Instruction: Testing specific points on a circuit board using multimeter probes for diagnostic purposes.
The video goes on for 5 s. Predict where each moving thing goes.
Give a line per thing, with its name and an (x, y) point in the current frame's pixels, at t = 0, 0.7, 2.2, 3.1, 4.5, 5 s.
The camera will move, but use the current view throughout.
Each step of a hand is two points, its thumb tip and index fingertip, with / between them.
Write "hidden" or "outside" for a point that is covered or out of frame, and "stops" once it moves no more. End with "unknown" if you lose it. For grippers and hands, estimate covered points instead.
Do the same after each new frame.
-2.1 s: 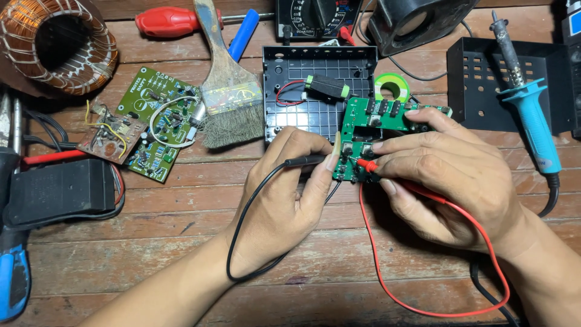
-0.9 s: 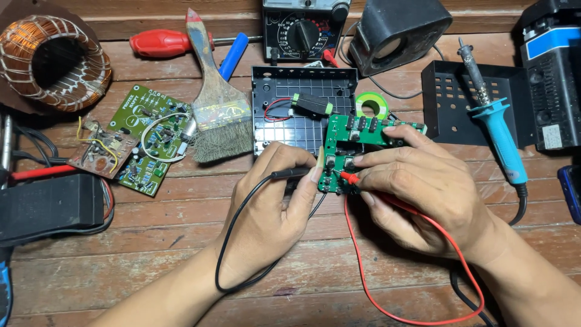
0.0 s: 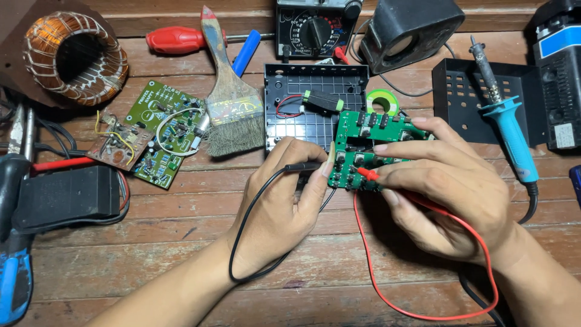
red multimeter probe: (385, 182) (370, 196) (373, 189) stops
right hand: (387, 188)/(380, 181) (359, 211)/(359, 197) (368, 205)/(362, 191) stops

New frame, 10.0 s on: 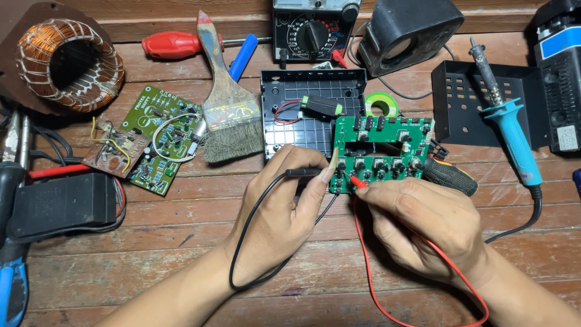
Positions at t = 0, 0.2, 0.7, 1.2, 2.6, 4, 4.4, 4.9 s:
right hand: (376, 208)/(364, 198) (377, 208)/(364, 198) (376, 207)/(363, 198) (378, 214)/(367, 203) (377, 213)/(364, 204) (379, 194)/(371, 184) stops

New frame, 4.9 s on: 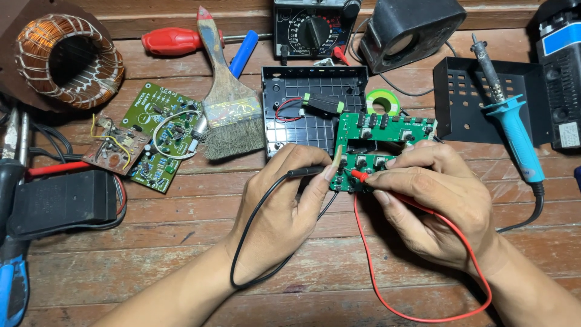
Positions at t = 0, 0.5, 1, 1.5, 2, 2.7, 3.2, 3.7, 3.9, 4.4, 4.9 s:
red multimeter probe: (379, 184) (379, 184) (378, 184) (378, 184) (380, 184) (385, 185) (426, 187) (432, 194) (414, 195) (453, 225) (387, 185)
black multimeter probe: (309, 171) (307, 170) (307, 171) (308, 171) (308, 171) (308, 171) (307, 181) (308, 179) (318, 161) (352, 163) (383, 209)
left hand: (330, 171)/(326, 168) (329, 170)/(325, 167) (330, 170)/(326, 167) (330, 170)/(326, 168) (330, 171)/(326, 169) (329, 170)/(327, 168) (333, 175)/(326, 172) (317, 180)/(320, 164) (317, 170)/(321, 152) (330, 173)/(339, 153) (353, 225)/(370, 163)
right hand: (380, 191)/(372, 181) (381, 190)/(373, 181) (382, 189)/(372, 181) (381, 189)/(372, 180) (383, 189)/(373, 180) (390, 191)/(381, 183) (427, 196)/(420, 177) (411, 203)/(406, 169) (428, 181)/(394, 164) (451, 241)/(458, 205) (426, 180)/(409, 169)

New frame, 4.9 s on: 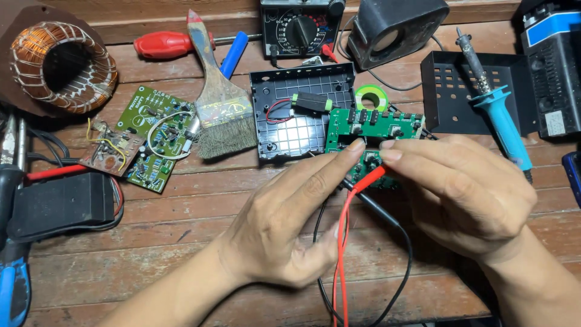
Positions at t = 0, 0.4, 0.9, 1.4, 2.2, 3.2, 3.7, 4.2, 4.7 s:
red multimeter probe: (372, 177) (332, 190) (332, 174) (334, 181) (287, 167) (291, 168) stops
black multimeter probe: (368, 200) (358, 215) (368, 194) (371, 200) (378, 186) (373, 185) (369, 183) stops
left hand: (341, 217)/(354, 156) (332, 205)/(349, 156) (319, 189)/(342, 158) (324, 191)/(346, 167) (306, 166)/(305, 161) (303, 171)/(303, 166) (305, 170)/(307, 163) stops
right hand: (408, 171)/(393, 160) (347, 229)/(351, 183) (353, 210)/(374, 172) (363, 221)/(344, 200) (364, 190)/(359, 183) (356, 190)/(356, 181) (353, 188)/(355, 178) stops

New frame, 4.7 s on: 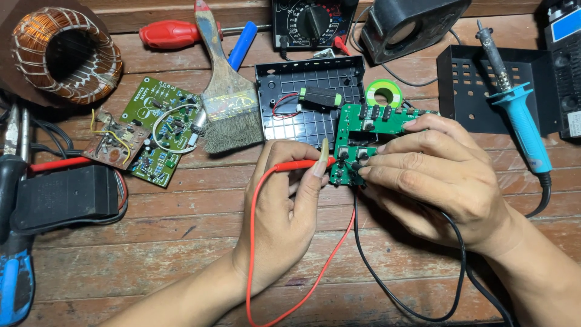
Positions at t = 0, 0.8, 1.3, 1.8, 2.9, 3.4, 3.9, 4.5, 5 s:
red multimeter probe: (305, 164) (304, 163) (305, 164) (306, 164) (307, 164) (305, 163) (307, 173) (324, 181) (325, 181)
black multimeter probe: (382, 181) (382, 181) (382, 181) (382, 180) (382, 181) (385, 183) (412, 187) (410, 194) (407, 187)
left hand: (317, 167)/(319, 163) (318, 165)/(321, 162) (319, 167)/(320, 163) (318, 167)/(322, 161) (319, 166)/(322, 163) (320, 166)/(318, 164) (326, 170)/(323, 167) (341, 182)/(339, 173) (343, 176)/(344, 168)
right hand: (366, 186)/(365, 175) (370, 186)/(364, 175) (370, 185)/(365, 174) (370, 185)/(365, 174) (370, 186)/(364, 175) (371, 190)/(369, 178) (399, 193)/(395, 180) (397, 196)/(388, 184) (389, 189)/(389, 179)

